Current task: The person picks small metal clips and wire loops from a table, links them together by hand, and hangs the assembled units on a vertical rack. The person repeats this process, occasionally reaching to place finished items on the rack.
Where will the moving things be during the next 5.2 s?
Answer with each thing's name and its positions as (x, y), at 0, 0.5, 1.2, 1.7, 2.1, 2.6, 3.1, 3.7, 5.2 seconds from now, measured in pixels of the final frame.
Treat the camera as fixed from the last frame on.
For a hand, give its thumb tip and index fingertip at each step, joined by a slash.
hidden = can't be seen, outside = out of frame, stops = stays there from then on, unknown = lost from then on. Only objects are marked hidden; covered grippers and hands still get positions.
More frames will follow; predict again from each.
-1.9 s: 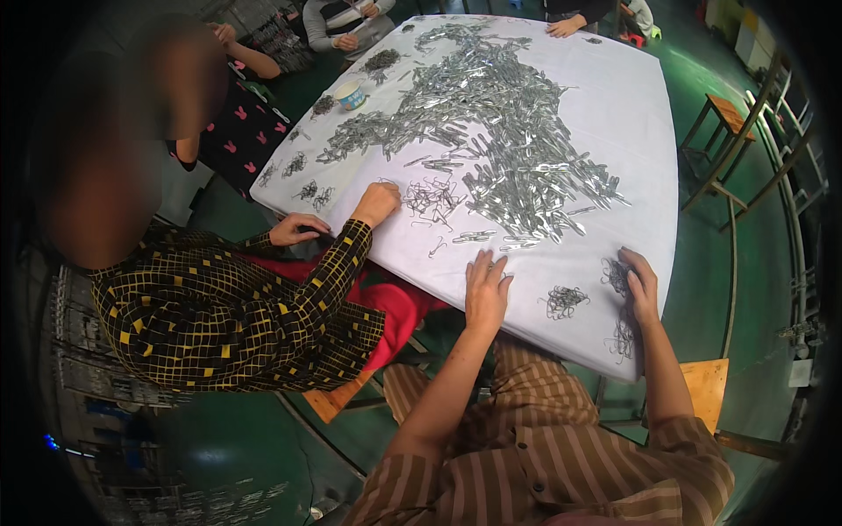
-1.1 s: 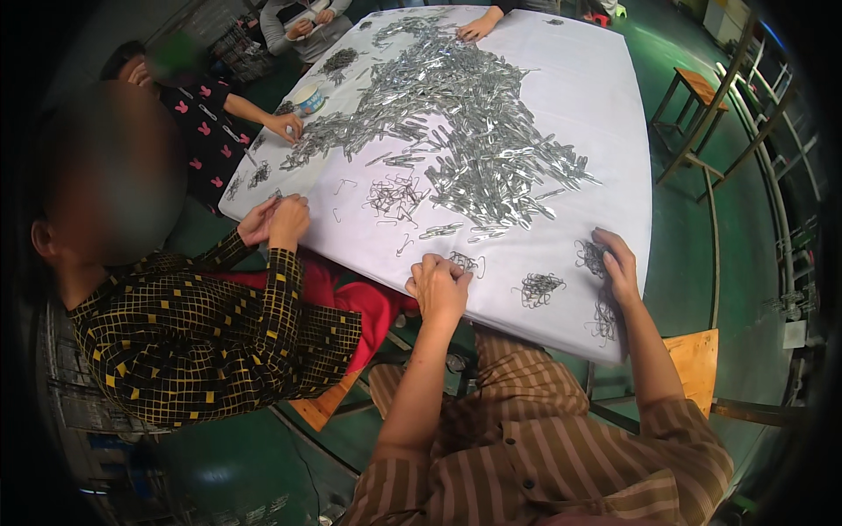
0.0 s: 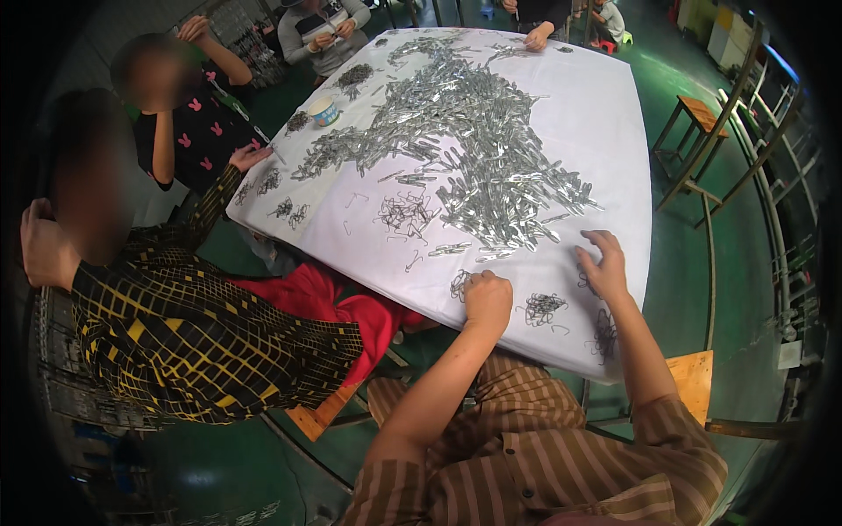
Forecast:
chain of linked metal clips and wire hooks: hidden hidden (500, 296) (478, 327) (497, 319) (489, 330) (483, 337) (476, 341) (458, 346)
left hand: (493, 291)/(491, 291) (485, 294)/(481, 294) (488, 281)/(487, 279) (480, 314)/(479, 312) (490, 332)/(488, 332) (477, 349)/(475, 345) (468, 274)/(466, 274) (457, 296)/(453, 294) (466, 340)/(461, 338)
right hand: (582, 251)/(586, 235) (560, 235)/(560, 232) (515, 309)/(515, 308) (551, 236)/(552, 230) (509, 293)/(510, 291) (490, 329)/(492, 323) (489, 341)/(492, 335) (482, 345)/(486, 339) (500, 256)/(500, 253)

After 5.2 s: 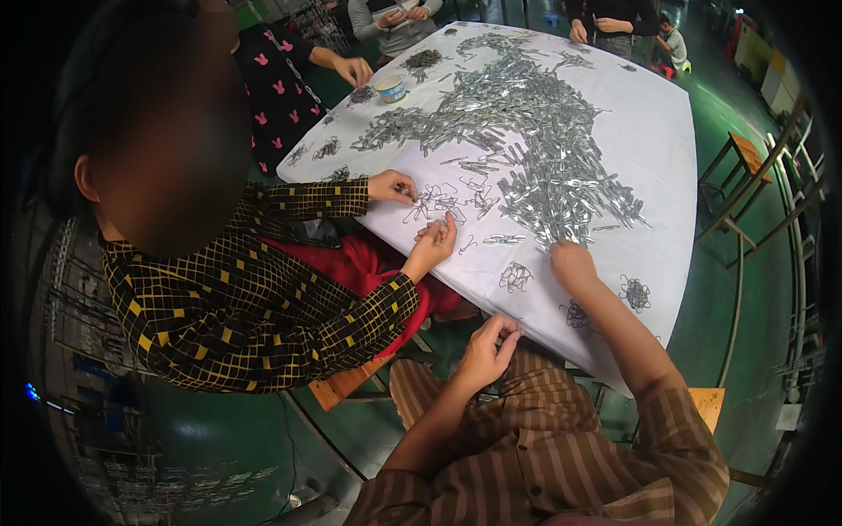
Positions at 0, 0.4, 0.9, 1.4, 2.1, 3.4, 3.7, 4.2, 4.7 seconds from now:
chain of linked metal clips and wire hooks: (507, 338) (514, 335) (517, 319) (514, 323) (502, 338) (500, 356) (503, 365) (499, 352) (489, 356)
flat silver metal clip: hidden (530, 294) (519, 294) (518, 307) hidden hidden hidden hidden hidden
left hand: (516, 333)/(511, 331) (519, 333)/(517, 330) (512, 333)/(508, 330) (512, 338)/(506, 335) (490, 340)/(489, 333) (495, 273)/(492, 272) (490, 293)/(488, 293) (493, 351)/(489, 348) (483, 346)/(481, 344)
right hand: (555, 258)/(555, 255) (533, 299)/(530, 289) (520, 311)/(523, 298) (517, 320)/(521, 311) (512, 337)/(514, 329) (502, 362)/(505, 353) (503, 369)/(506, 360) (503, 361)/(507, 354) (525, 321)/(530, 311)

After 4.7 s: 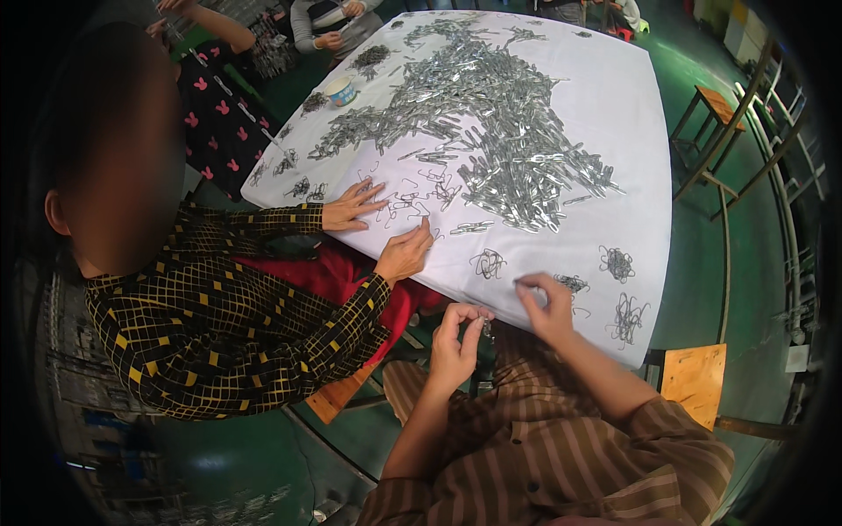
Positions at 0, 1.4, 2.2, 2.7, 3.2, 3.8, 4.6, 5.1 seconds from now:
chain of linked metal clips and wire hooks: (487, 329) (500, 307) (490, 317) (507, 329) (509, 305) (505, 315) (494, 307) (518, 282)
left hand: (479, 319)/(476, 318) (497, 319)/(490, 316) (476, 263)/(475, 259) (500, 247)/(499, 241) (493, 275)/(488, 272) (498, 294)/(492, 292) (503, 296)/(498, 294) (514, 296)/(507, 292)
right hand: (519, 288)/(522, 277) (502, 300)/(504, 297) (500, 315)/(504, 308) (524, 294)/(526, 290) (517, 302)/(521, 296) (509, 312)/(511, 304) (560, 207)/(567, 207) (521, 273)/(527, 273)

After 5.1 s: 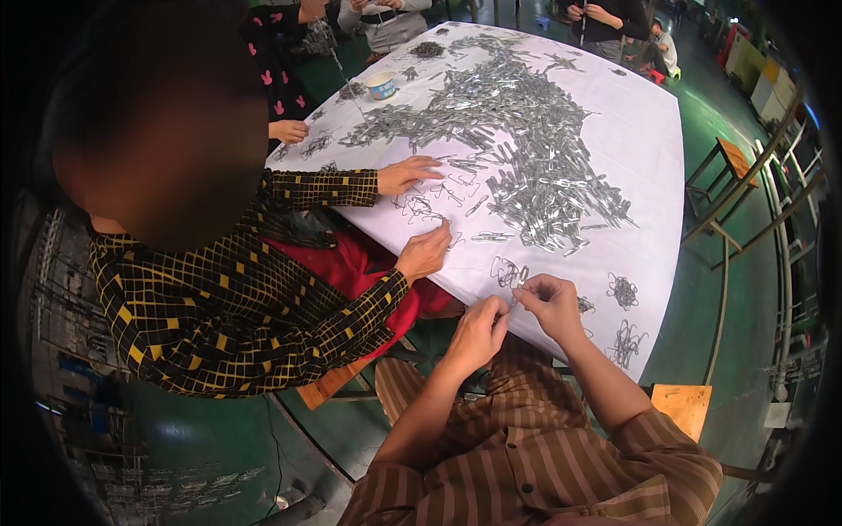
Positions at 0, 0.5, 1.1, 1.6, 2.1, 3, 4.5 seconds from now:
chain of linked metal clips and wire hooks: (512, 302) (508, 327) (511, 320) (512, 315) (506, 300) (517, 316) (525, 322)
flat silver metal clip: hidden hidden hidden hidden hidden (549, 266) (537, 295)
left hand: (506, 315)/(501, 310) (488, 267)/(486, 264) (508, 281)/(505, 280) (513, 285)/(506, 284) (510, 289)/(506, 288) (519, 309)/(514, 307) (500, 255)/(497, 255)
right hand: (516, 295)/(521, 295) (517, 314)/(522, 314) (516, 312)/(521, 311) (516, 308)/(522, 306) (587, 246)/(584, 237) (549, 276)/(551, 269) (537, 309)/(539, 301)

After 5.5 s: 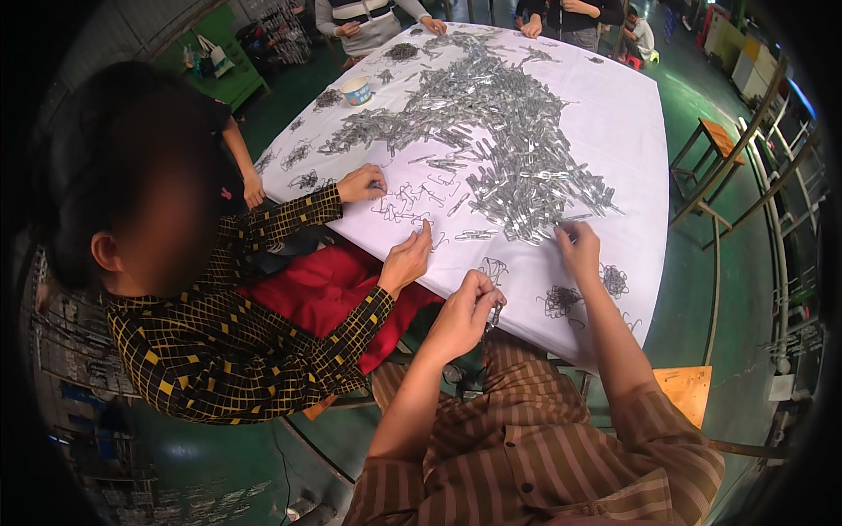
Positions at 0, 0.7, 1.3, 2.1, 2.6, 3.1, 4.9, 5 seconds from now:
chain of linked metal clips and wire hooks: (495, 316) (508, 314) (506, 315) (493, 326) (491, 319) (480, 316) (511, 314) (511, 313)
flat silver metal clip: hidden (536, 263) (518, 293) (506, 305) hidden hidden hidden hidden
left hand: (492, 293)/(485, 293) (507, 304)/(500, 302) (497, 309)/(494, 305) (479, 280)/(479, 281) (486, 303)/(480, 300) (486, 307)/(482, 304) (494, 276)/(494, 273) (494, 275)/(493, 272)
right hand: (555, 233)/(558, 230) (536, 273)/(538, 270) (515, 300)/(520, 301) (505, 313)/(510, 311) (495, 316)/(500, 314) (543, 243)/(546, 239) (528, 297)/(532, 297) (527, 297)/(531, 297)

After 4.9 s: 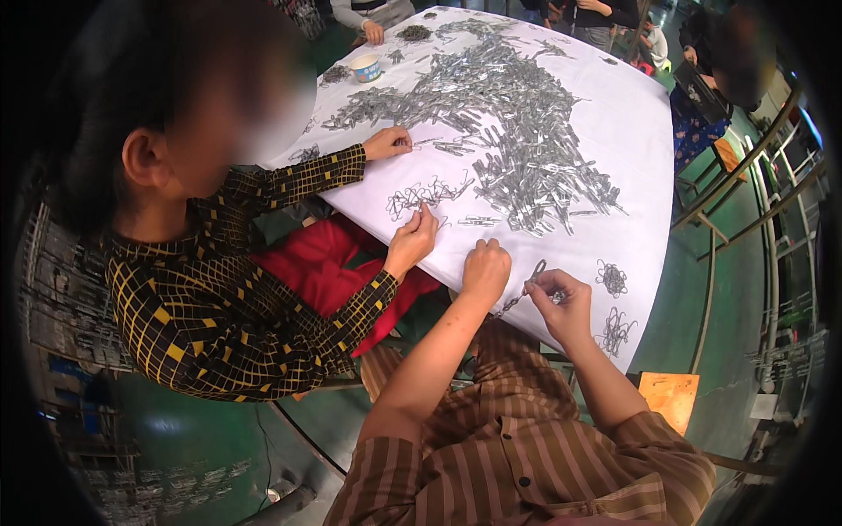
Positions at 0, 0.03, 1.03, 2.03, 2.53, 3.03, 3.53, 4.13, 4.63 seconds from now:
chain of linked metal clips and wire hooks: (513, 301) (513, 300) (478, 310) outside outside outside outside outside hidden
left hand: (496, 263)/(495, 260) (496, 262)/(495, 259) (475, 286)/(476, 283) unknown
right hand: (530, 285)/(534, 287) (530, 285)/(533, 286) (479, 313)/(484, 306) (488, 277)/(475, 244) (492, 267)/(481, 236) (493, 259)/(485, 231) (491, 252)/(484, 228) (492, 246)/(487, 223) (490, 255)/(489, 231)

